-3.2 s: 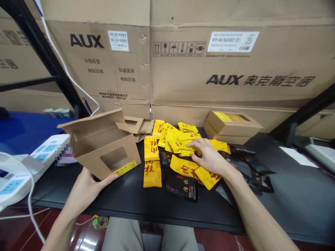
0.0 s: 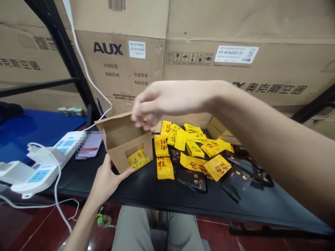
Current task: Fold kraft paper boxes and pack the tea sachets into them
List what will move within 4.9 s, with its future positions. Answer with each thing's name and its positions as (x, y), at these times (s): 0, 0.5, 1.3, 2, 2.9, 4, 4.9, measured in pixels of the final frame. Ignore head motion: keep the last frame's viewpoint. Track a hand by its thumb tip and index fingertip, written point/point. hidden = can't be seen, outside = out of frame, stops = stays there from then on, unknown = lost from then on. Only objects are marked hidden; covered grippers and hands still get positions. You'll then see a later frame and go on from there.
kraft paper box with window: (127, 144) (123, 142) (122, 143) (119, 143) (119, 143) (130, 145) (128, 142)
second bunch of yellow tea sachets: (195, 149) (195, 147) (198, 138) (199, 136) (201, 137) (126, 127) (138, 153)
right hand: (146, 113)/(150, 114) (194, 145)/(197, 149) (196, 131)/(199, 125) (204, 133)/(203, 132) (207, 134)/(208, 126) (143, 114)/(132, 115) (123, 136)/(119, 135)

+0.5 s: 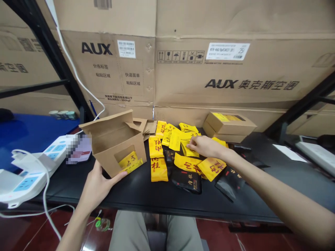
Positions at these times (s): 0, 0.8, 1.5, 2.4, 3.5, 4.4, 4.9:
kraft paper box with window: (115, 145) (114, 146) (111, 146) (111, 146) (123, 147) stops
second bunch of yellow tea sachets: (189, 147) (192, 137) (193, 136) (195, 136) (113, 130) (131, 156) (132, 155)
right hand: (189, 145)/(192, 148) (190, 131)/(194, 125) (198, 132)/(197, 131) (201, 133)/(201, 126) (127, 116)/(117, 118) (113, 139)/(109, 138) (126, 153)/(126, 152)

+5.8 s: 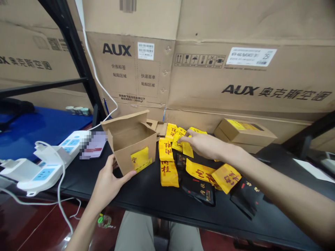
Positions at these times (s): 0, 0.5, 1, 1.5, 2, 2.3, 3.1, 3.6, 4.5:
kraft paper box with window: (132, 144) (129, 143) stops
third bunch of yellow tea sachets: (187, 148) (190, 144) (203, 141) (204, 145) (204, 146) (204, 146) (204, 144) stops
right hand: (193, 142)/(181, 143) (194, 145)/(194, 148) (210, 138)/(211, 130) (209, 144)/(208, 147) (211, 143)/(212, 147) (213, 145)/(213, 145) (213, 144)/(214, 147) (214, 142)/(213, 143) (214, 142)/(213, 143)

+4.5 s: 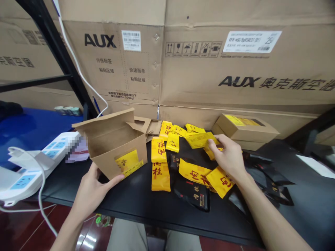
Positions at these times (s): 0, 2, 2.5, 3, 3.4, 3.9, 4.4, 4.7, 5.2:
kraft paper box with window: (114, 146) (121, 147) (119, 145) (119, 146) (117, 146) (115, 146) stops
third bunch of yellow tea sachets: (200, 140) hidden (126, 158) stops
fourth bunch of yellow tea sachets: (173, 142) (173, 142) (173, 142) (171, 143) (181, 134) (185, 143) (190, 141) (190, 140) (193, 142)

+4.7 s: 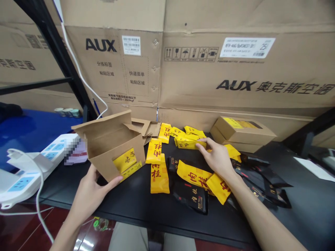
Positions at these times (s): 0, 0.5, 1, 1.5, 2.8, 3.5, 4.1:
kraft paper box with window: (112, 148) (113, 148) (113, 148) (117, 148) (119, 153) (119, 153) (118, 148)
fourth bunch of yellow tea sachets: (189, 142) (192, 144) (191, 145) (187, 131) (126, 160) stops
right hand: (198, 144)/(197, 143) (202, 144)/(200, 138) (201, 144)/(199, 139) (197, 130)/(199, 128) (106, 152)/(112, 157) unknown

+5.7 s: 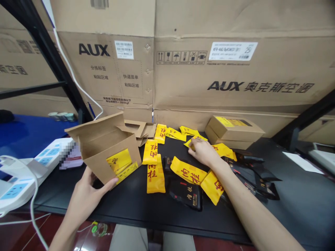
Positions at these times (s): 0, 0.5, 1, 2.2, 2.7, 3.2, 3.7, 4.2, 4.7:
kraft paper box with window: (107, 150) (108, 150) hidden (114, 155) (114, 153) (114, 154) (113, 150) (109, 152) (108, 151)
fifth bunch of yellow tea sachets: (194, 142) (194, 137) (194, 139) (99, 140) (121, 159) stops
small yellow tea sachet: (176, 135) (176, 135) (176, 135) (176, 135) (176, 135) (176, 135) (175, 143) stops
right hand: (190, 148)/(191, 147) (197, 136)/(198, 134) (193, 139)/(191, 139) (104, 133)/(103, 137) (96, 155)/(105, 158) (91, 147)/(100, 156) (169, 136)/(166, 137) unknown

